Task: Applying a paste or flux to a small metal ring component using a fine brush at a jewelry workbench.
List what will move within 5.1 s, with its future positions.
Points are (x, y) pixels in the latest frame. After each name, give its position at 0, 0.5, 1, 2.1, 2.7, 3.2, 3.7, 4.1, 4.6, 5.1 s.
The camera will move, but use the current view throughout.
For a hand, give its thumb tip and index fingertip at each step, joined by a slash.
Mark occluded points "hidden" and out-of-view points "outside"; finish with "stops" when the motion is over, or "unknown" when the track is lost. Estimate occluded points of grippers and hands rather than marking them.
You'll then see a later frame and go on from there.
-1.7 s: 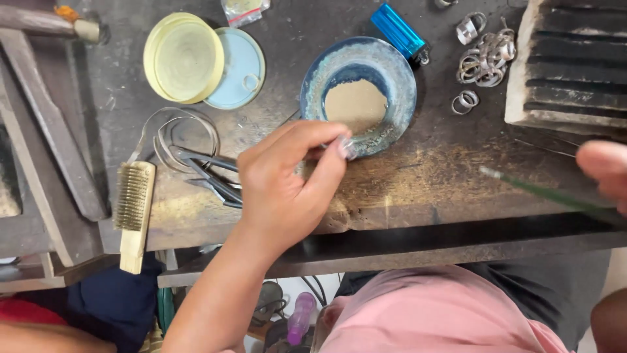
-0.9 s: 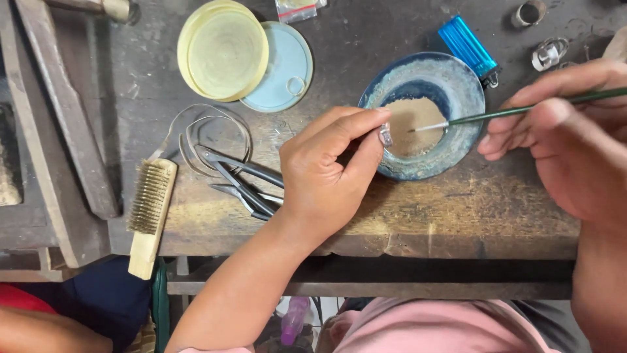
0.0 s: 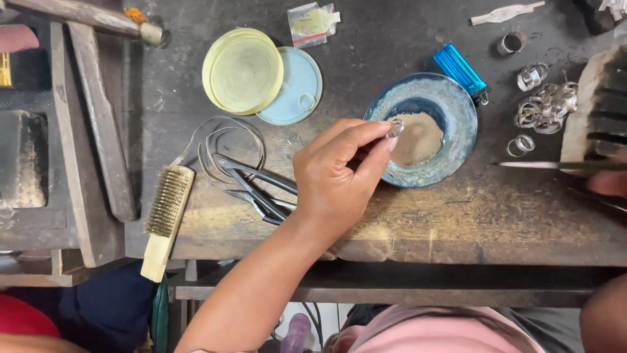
small silver ring: (395, 127) (398, 132) (402, 126) (405, 127) (407, 129) stops
fine green-handled paintbrush: (578, 166) (540, 148) (538, 112) (530, 96) (533, 98) (540, 154) (535, 160) (531, 165) (529, 169) (533, 163)
right hand: (490, 145)/(490, 150) (530, 156)/(514, 159) (511, 113)/(504, 117) (519, 88)/(517, 87) (524, 95)/(522, 93) (541, 158)/(543, 141) (520, 165)/(520, 145) (520, 165)/(521, 152) (514, 168)/(510, 153) (526, 160)/(525, 150)

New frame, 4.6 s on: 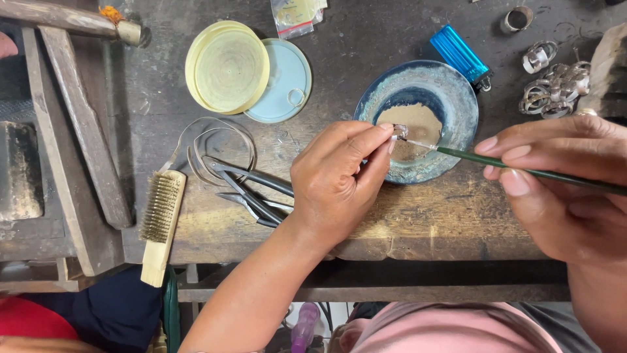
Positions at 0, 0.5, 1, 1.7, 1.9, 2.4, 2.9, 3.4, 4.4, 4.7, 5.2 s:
fine green-handled paintbrush: (529, 170) (534, 162) (551, 116) (537, 82) (536, 83) (538, 148) (532, 157) (543, 104) (542, 114) (529, 159) (525, 165)
right hand: (512, 169)/(508, 153) (526, 159)/(525, 147) (525, 112)/(523, 118) (514, 76)/(512, 81) (515, 79)/(514, 79) (547, 154)/(525, 142) (521, 161)/(521, 145) (532, 103)/(531, 99) (538, 109)/(513, 110) (525, 163)/(523, 146) (518, 167)/(514, 150)

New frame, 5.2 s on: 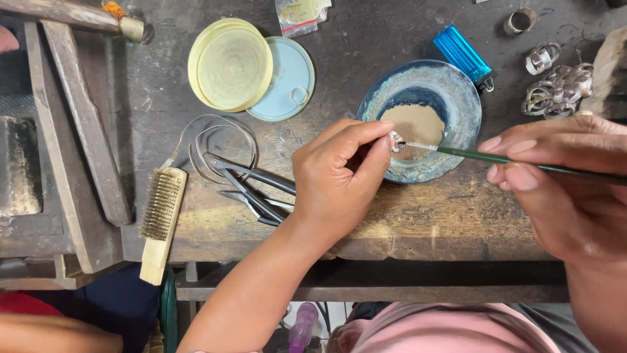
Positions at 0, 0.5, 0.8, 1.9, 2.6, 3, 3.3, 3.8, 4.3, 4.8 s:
fine green-handled paintbrush: (529, 165) (536, 144) (545, 93) (528, 166) (536, 149) (599, 138) (543, 89) (530, 83) (535, 86) (535, 153)
right hand: (521, 167)/(518, 150) (537, 141)/(524, 137) (520, 87)/(518, 89) (514, 170)/(516, 154) (519, 150)/(509, 144) (614, 179)/(611, 170) (530, 87)/(531, 87) (515, 78)/(516, 77) (525, 79)/(525, 80) (537, 156)/(537, 137)

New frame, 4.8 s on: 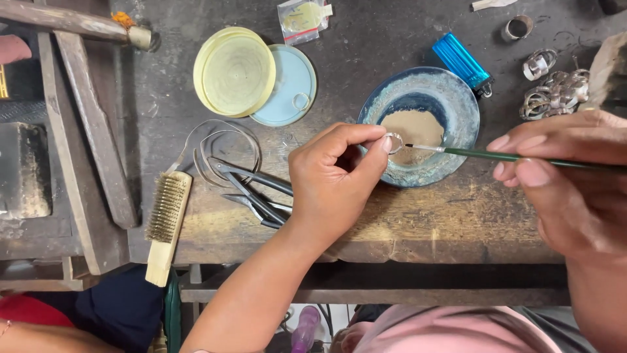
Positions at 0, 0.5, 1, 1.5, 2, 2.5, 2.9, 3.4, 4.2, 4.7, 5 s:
fine green-handled paintbrush: (529, 160) (526, 163) (526, 169) (536, 107) (525, 94) (536, 125) (531, 147) (526, 150) (521, 167) stops
left hand: (383, 140)/(387, 135) (385, 142)/(389, 136) (386, 143)/(390, 138) (387, 142)/(389, 135) (385, 143)/(388, 132) (390, 146)/(394, 135) (393, 149)/(398, 136) (393, 150)/(397, 137) (390, 149)/(395, 138) stops
right hand: (530, 163)/(531, 144) (517, 167)/(519, 149) (510, 168)/(514, 155) (533, 102)/(529, 99) (505, 89)/(505, 86) (557, 120)/(542, 108) (543, 152)/(530, 136) (547, 156)/(537, 136) (538, 178)/(534, 154) (525, 182)/(519, 168) (539, 175)/(522, 158)

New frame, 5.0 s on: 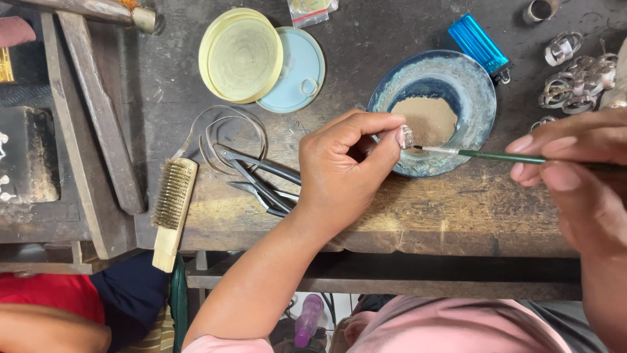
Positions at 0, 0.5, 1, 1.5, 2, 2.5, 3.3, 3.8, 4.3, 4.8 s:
fine green-handled paintbrush: (539, 161) (549, 76) (556, 75) (553, 140) (548, 141) (548, 139) outside (597, 69) (565, 73) (574, 74)
right hand: (561, 164)/(542, 146) (533, 61)/(523, 76) (533, 67)/(533, 72) (562, 145)/(541, 135) (551, 146)/(539, 131) (552, 145)/(543, 130) (546, 86)/(548, 89) (552, 62)/(554, 70) (531, 68)/(534, 70) (543, 67)/(547, 69)

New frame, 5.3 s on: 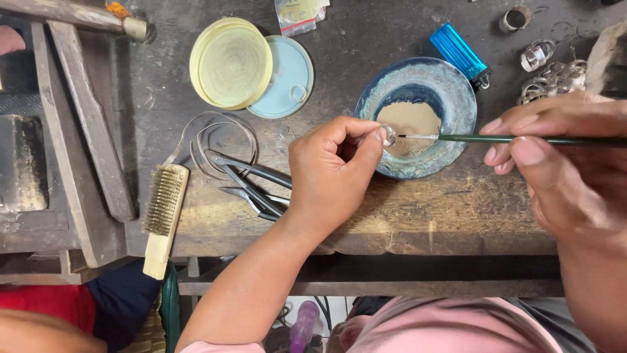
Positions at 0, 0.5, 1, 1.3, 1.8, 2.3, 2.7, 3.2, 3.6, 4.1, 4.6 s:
fine green-handled paintbrush: (524, 140) (519, 141) (517, 142) (515, 147) (516, 147) (518, 147) (516, 149) (530, 133) (561, 91) (567, 119) (573, 141)
left hand: (378, 134)/(383, 136) (378, 134)/(383, 137) (378, 133)/(383, 136) (379, 133)/(383, 138) (378, 133)/(382, 138) (380, 129)/(387, 129) (380, 129)/(385, 127) (381, 134)/(385, 124) (386, 139)/(390, 128) (387, 142)/(390, 128) (392, 139)/(395, 129)
right hand: (527, 143)/(527, 124) (518, 145)/(518, 126) (514, 147)/(512, 129) (516, 150)/(513, 132) (512, 148)/(511, 133) (528, 153)/(521, 133) (521, 153)/(509, 139) (538, 129)/(523, 123) (495, 102)/(500, 113) (545, 142)/(554, 153) (501, 120)/(501, 134)

